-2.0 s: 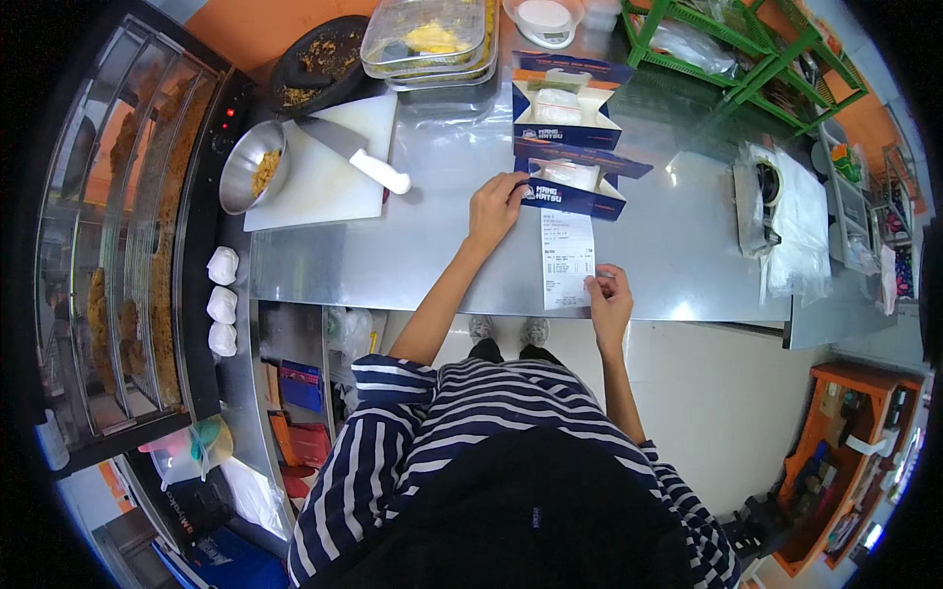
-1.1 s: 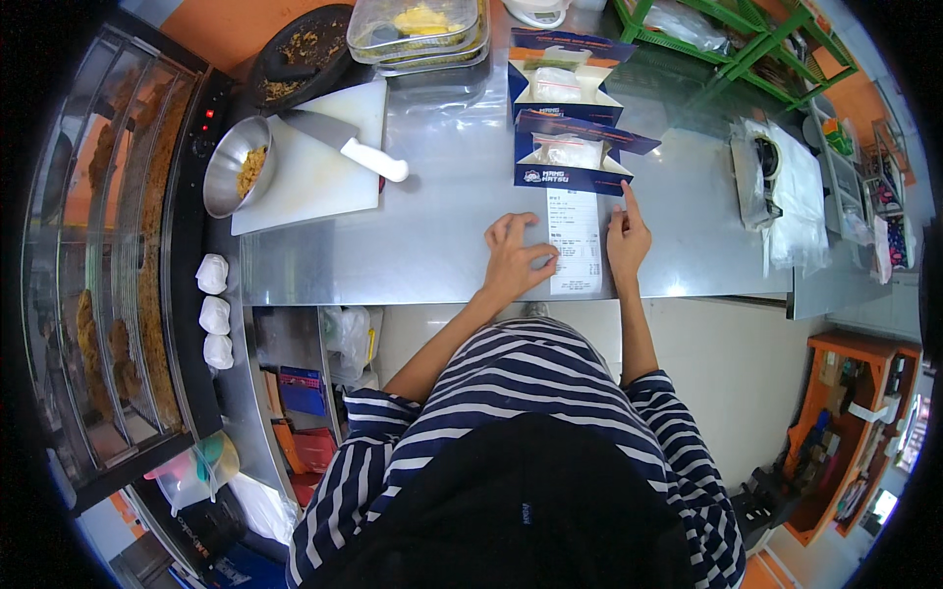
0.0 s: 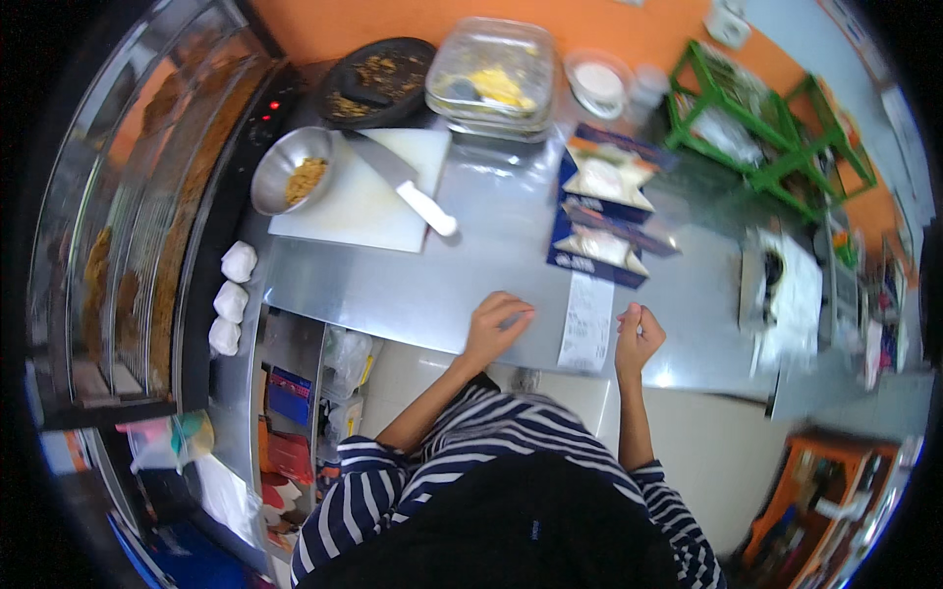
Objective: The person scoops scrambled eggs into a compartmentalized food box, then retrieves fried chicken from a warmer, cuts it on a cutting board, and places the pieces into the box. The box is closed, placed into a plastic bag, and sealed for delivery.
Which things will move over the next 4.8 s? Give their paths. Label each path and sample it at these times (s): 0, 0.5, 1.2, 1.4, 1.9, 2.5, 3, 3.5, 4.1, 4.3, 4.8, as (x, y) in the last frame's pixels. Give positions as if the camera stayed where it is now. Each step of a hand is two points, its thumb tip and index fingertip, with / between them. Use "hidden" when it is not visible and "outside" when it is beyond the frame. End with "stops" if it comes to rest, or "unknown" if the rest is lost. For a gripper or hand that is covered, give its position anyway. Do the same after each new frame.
clear plastic tray lid: (492, 71) (494, 62) (504, 59) (507, 59) (506, 62) (503, 62) (508, 63) (501, 57) stops
left hand: (530, 316)/(528, 309) (450, 102)/(434, 94) (461, 95)/(448, 92) (448, 100)/(441, 103) (449, 108)/(450, 97) (462, 117)/(452, 88) (442, 118)/(450, 102) (444, 96)/(444, 84) (452, 97)/(452, 75) (456, 91)/(440, 79) (462, 88)/(445, 89)
right hand: (627, 298)/(622, 306) (499, 108)/(500, 106) (554, 110)/(575, 106) (570, 111)/(572, 111) (561, 118)/(560, 118) (546, 114)/(556, 121) (567, 115)/(569, 124) (518, 115)/(522, 115) (518, 103)/(524, 103) (502, 107)/(512, 96) (492, 112)/(497, 114)

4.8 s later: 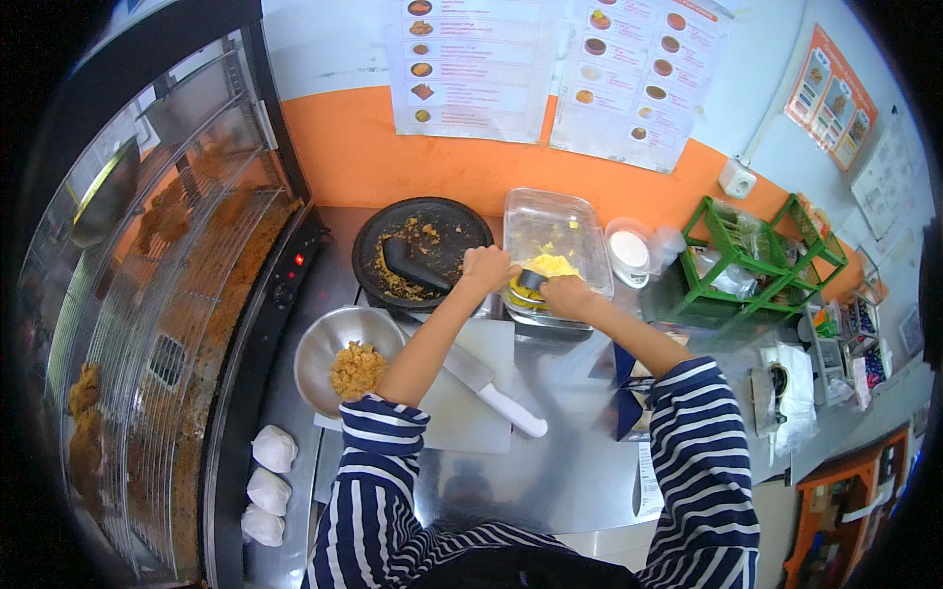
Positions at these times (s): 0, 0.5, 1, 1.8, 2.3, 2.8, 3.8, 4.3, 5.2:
gray measuring scoop: (530, 280) (533, 272) (529, 284) (533, 283) (600, 273) (712, 431) (698, 438) (649, 415) (664, 416)
navy cardboard food box: (634, 414) (634, 414) (634, 414) (634, 414) (634, 414) (653, 416) stops
portion of scrambled eggs: hidden hidden hidden (531, 275) (594, 266) (696, 435) (685, 438) (629, 415) (625, 421)
left hand: (520, 272)/(497, 269) (500, 286)/(496, 276) (506, 315)/(506, 286) (510, 311)/(511, 273) (505, 308)/(498, 284) (629, 421)/(621, 398) (619, 432)/(628, 422) (613, 430)/(615, 425) (614, 431)/(609, 428)
right hand: (551, 299)/(554, 300) (556, 284)/(559, 284) (546, 293)/(554, 295) (555, 281)/(555, 295) (623, 285)/(618, 302) (726, 448)/(716, 471) (699, 462)/(686, 473) (642, 439)/(636, 439) (654, 448)/(648, 443)

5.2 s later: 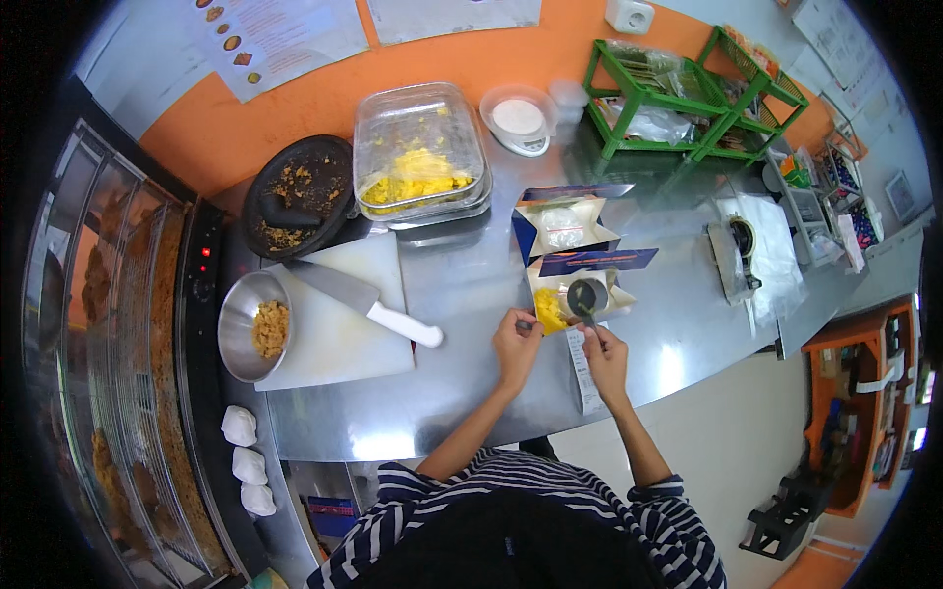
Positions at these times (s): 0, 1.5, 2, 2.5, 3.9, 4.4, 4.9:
gray measuring scoop: (585, 297) (785, 472) (831, 449) (838, 465) (895, 392) stops
left hand: (539, 322)/(531, 320) (695, 445)/(693, 437) (760, 404)/(757, 397) (822, 417)/(819, 414) (880, 328)/(879, 320) stops
right hand: (588, 335)/(581, 329) (768, 490)/(770, 478) (824, 461)/(823, 452) (836, 468)/(835, 463) (893, 396)/(892, 393) stops

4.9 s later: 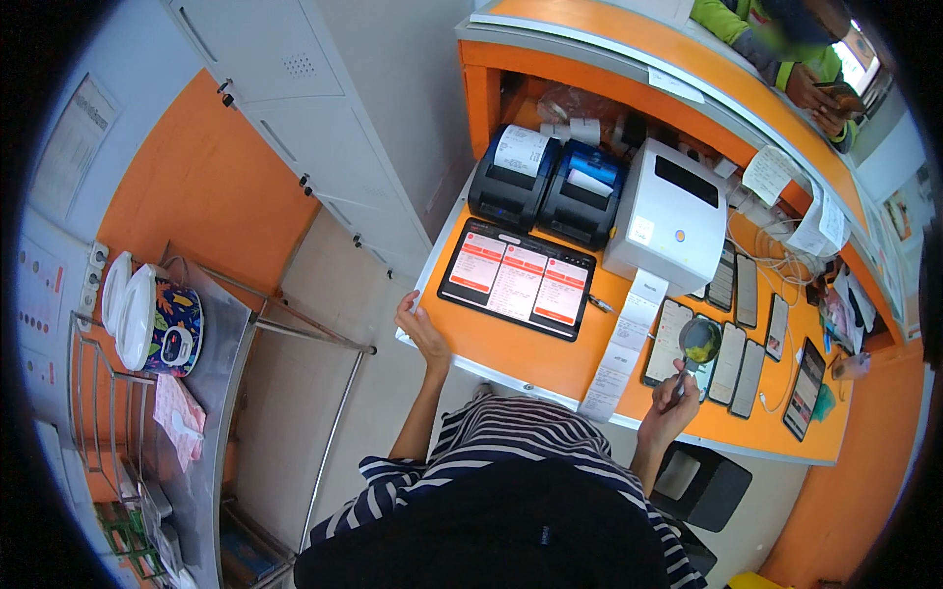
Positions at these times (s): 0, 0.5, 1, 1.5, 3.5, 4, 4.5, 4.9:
gray measuring scoop: (700, 340) (694, 336) (688, 335) (685, 331) (674, 342) (659, 336) (474, 443) (321, 558)
left hand: (419, 308)/(415, 295) (421, 306)/(416, 294) (421, 306)/(418, 295) (417, 313)/(408, 300) (423, 309)/(391, 289) (517, 379)/(490, 351) (385, 541)/(358, 542) outside
right hand: (693, 377)/(676, 362) (688, 371)/(672, 357) (681, 370)/(666, 357) (679, 367)/(663, 355) (670, 378)/(659, 370) (662, 372)/(648, 368) (488, 476)/(472, 472) (349, 571)/(340, 566)

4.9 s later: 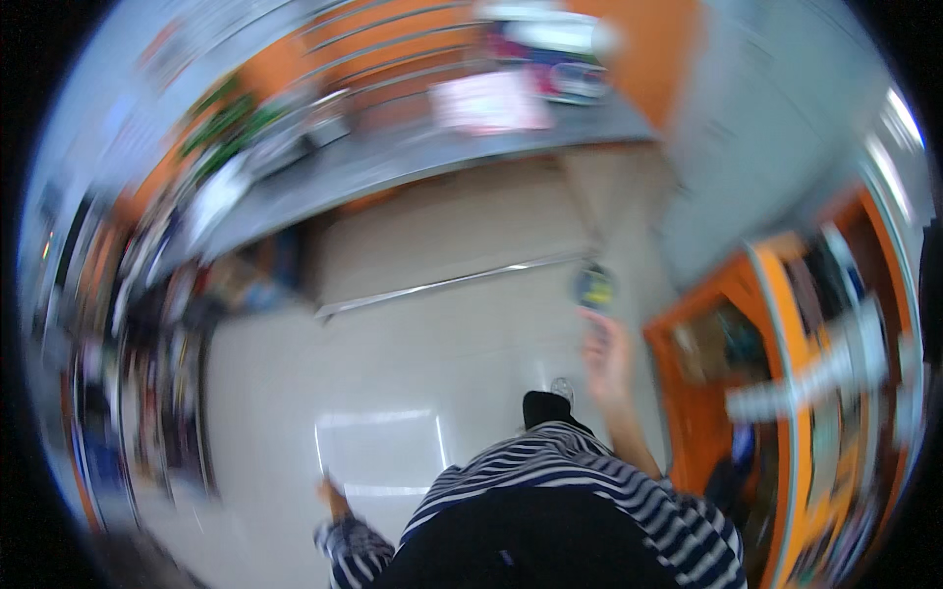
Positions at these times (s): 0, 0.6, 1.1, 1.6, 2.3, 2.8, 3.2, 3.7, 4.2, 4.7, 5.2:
gray measuring scoop: (594, 287) (264, 246) (181, 281) (154, 255) (141, 229) (150, 280) (173, 325) (275, 461) (550, 579) (755, 526) (816, 517)
left hand: (330, 462)/(336, 458) (316, 432)/(321, 436) (238, 421)/(240, 421) (157, 292)/(160, 292) (151, 238)/(150, 241) (166, 308)/(176, 306) (202, 316)/(215, 315) (334, 388)/(349, 387) (593, 462)/(594, 465) (779, 421)/(782, 406) (815, 419)/(811, 402)
right hand: (603, 323)/(591, 313) (274, 256)/(272, 264) (185, 283)/(186, 291) (157, 260)/(157, 264) (141, 235)/(143, 237) (145, 293)/(151, 290) (168, 338)/(173, 332) (259, 460)/(266, 455) (521, 577)/(533, 567) (737, 534)/(741, 525) (804, 528)/(805, 520)

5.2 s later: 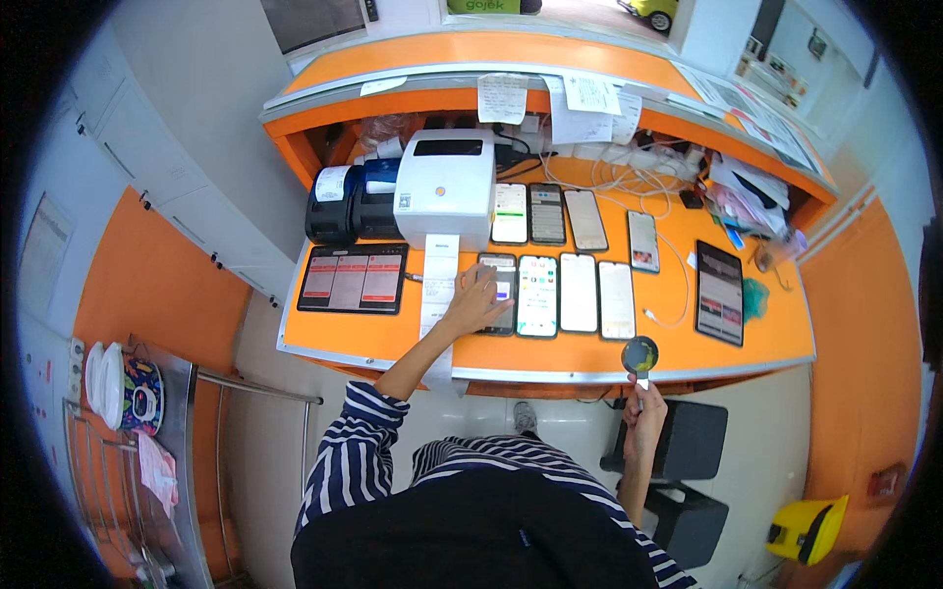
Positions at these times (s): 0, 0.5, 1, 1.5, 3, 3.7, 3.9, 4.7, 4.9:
gray measuring scoop: (639, 355) (644, 296) (634, 289) (630, 290) (496, 381) (589, 308) (564, 307) outside outside
left hand: (510, 303)/(489, 297) (507, 336)/(489, 330) (502, 352)/(484, 345) (506, 336)/(483, 340) (472, 414)/(452, 395) (513, 321)/(489, 320) (488, 353)/(468, 361) outside outside
right hand: (640, 386)/(631, 376) (653, 322)/(642, 316) (645, 315)/(633, 311) (641, 317)/(630, 311) (514, 417)/(502, 408) (600, 340)/(588, 332) (573, 342)/(563, 331) outside outside

